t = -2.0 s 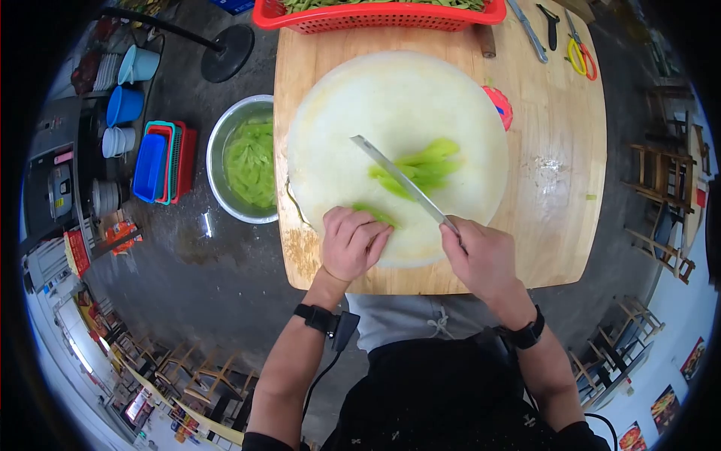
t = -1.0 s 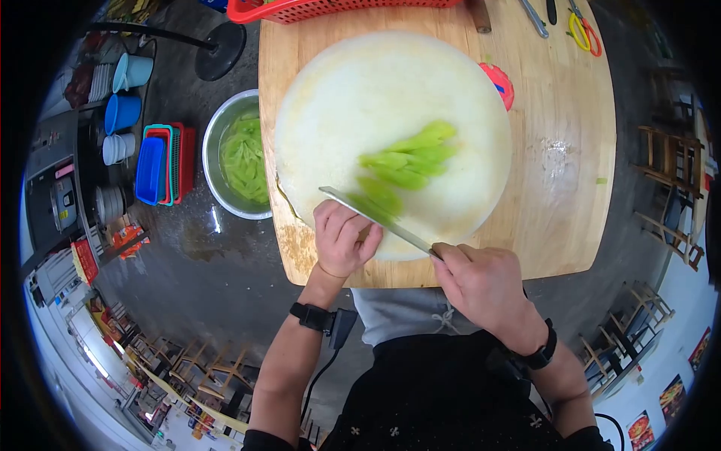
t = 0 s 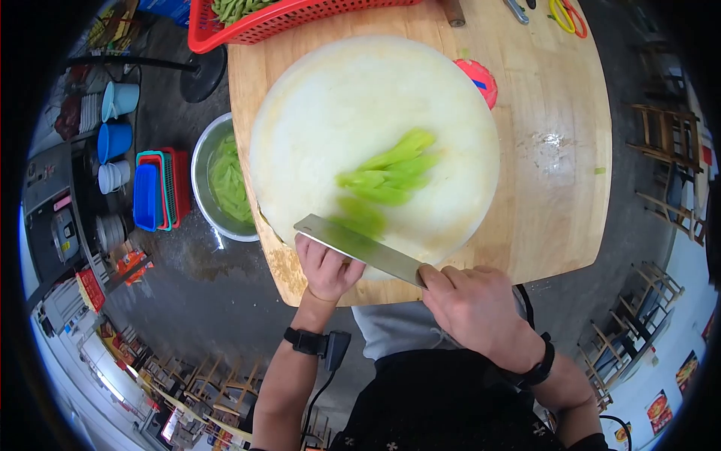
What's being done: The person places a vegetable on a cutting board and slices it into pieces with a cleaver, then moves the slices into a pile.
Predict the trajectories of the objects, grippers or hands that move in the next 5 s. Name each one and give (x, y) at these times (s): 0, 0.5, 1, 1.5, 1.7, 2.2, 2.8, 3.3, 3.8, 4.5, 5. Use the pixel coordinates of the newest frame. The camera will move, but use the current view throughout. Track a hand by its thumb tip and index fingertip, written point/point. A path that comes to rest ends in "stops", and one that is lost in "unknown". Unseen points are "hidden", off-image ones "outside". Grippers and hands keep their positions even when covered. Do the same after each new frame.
steel cleaver: (364, 250) (364, 252) (360, 247) (344, 229) (359, 213) (413, 171) (426, 175) (359, 231) (350, 250) (410, 186) (414, 223)
green celtuce chunk: (342, 236) (344, 236) (342, 232) (344, 230) (345, 229) (341, 229) (340, 228) (342, 230) (339, 235) (344, 230) (337, 218)
left hand: (361, 245)/(353, 239) (357, 246)/(352, 237) (356, 248)/(351, 237) (361, 244)/(356, 243) (363, 243)/(357, 242) (361, 242)/(354, 241) (358, 242)/(353, 239) (353, 241)/(348, 237) (359, 249)/(343, 242) (353, 243)/(347, 238) (357, 225)/(380, 215)
right hand: (431, 294)/(430, 273) (427, 300)/(429, 276) (424, 291)/(423, 272) (411, 267)/(415, 265) (413, 247)/(428, 256) (454, 220)/(465, 238) (459, 241)/(466, 244) (416, 274)/(425, 272) (420, 287)/(422, 278) (440, 258)/(442, 256) (448, 275)/(449, 294)

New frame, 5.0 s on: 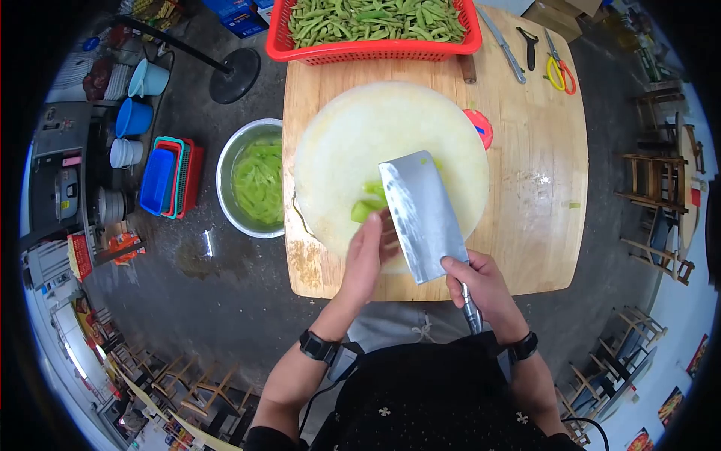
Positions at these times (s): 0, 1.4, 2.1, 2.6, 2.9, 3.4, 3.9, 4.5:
steel cleaver: (424, 219) (435, 237) (395, 241) (389, 232) (389, 230) (383, 233) stops
green celtuce chunk: (366, 210) (374, 232) (366, 227) (368, 225) (368, 223) (368, 224) (368, 229) (369, 231)
left hand: (382, 216)/(398, 213) (370, 243)/(366, 230) (371, 238)/(366, 228) (373, 235)/(368, 227) (373, 238)/(373, 230) (374, 238)/(371, 232) (376, 240)/(373, 232) (379, 242)/(372, 229)
right hand: (445, 259)/(445, 275) (456, 280)/(457, 285) (435, 273)/(441, 269) (435, 263)/(440, 260) (430, 264)/(435, 261) (432, 264)/(439, 263) stops

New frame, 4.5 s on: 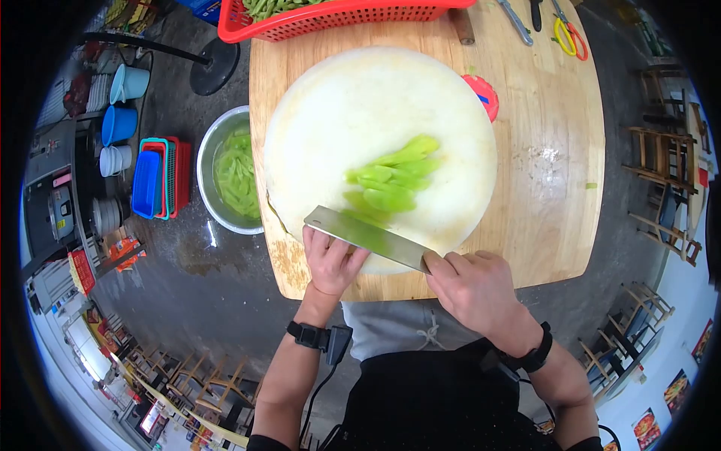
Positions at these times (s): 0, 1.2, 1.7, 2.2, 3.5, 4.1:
steel cleaver: (371, 239) (369, 236) (358, 223) (397, 187) (360, 238) (363, 237)
right hand: (436, 274)/(438, 266) (437, 276)/(438, 269) (415, 258)/(419, 253) (429, 245)/(438, 248) (425, 276)/(426, 262) (428, 278)/(433, 274)

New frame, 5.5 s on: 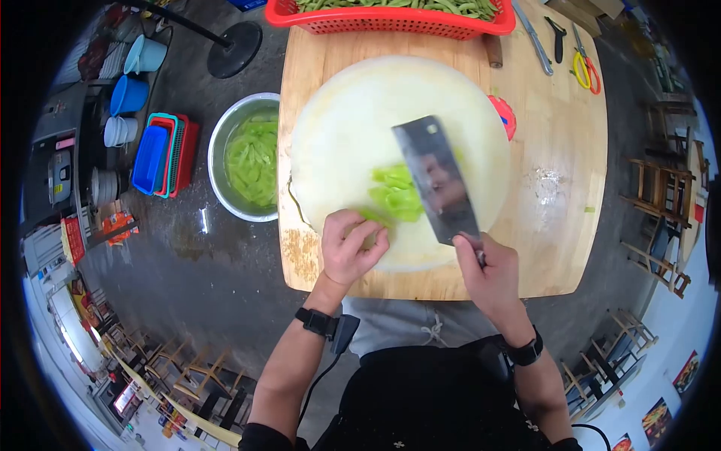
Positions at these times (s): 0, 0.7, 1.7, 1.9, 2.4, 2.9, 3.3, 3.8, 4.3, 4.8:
steel cleaver: (437, 183) (381, 227) (380, 232) (382, 233) (382, 233) (376, 216) (383, 215) (419, 194) (400, 215) (386, 227)
right hand: (455, 243)/(459, 247) (434, 268)/(440, 264) (440, 278)/(443, 271) (441, 279)/(445, 272) (440, 277)/(444, 274) (422, 254)/(432, 257) (424, 255)/(436, 259) (445, 251)/(452, 257) (440, 261)/(448, 260) (429, 267)/(437, 265)

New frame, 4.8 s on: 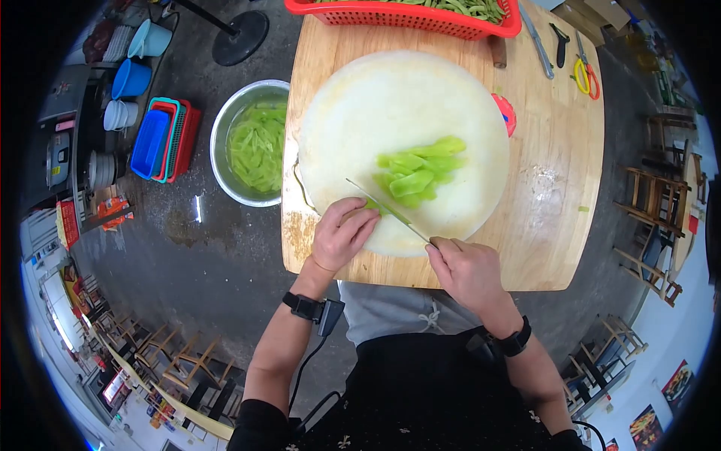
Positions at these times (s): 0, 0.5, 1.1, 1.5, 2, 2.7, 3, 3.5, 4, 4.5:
steel cleaver: (390, 211) (384, 212) (379, 217) (380, 221) (383, 222) (377, 212) (368, 199) (378, 209) (376, 212) (382, 218)
green celtuce chunk: (373, 207) (371, 208) (363, 220) (362, 222) (363, 219) (363, 215) (364, 210) (365, 213) stops
right hand: (430, 251)/(438, 249) (434, 251)/(439, 243) (430, 258)/(434, 246) (428, 264)/(432, 246) (429, 267)/(432, 248) (426, 254)/(429, 243) (417, 240)/(422, 239) (423, 250)/(432, 250) (424, 258)/(431, 249) (428, 259)/(433, 251)

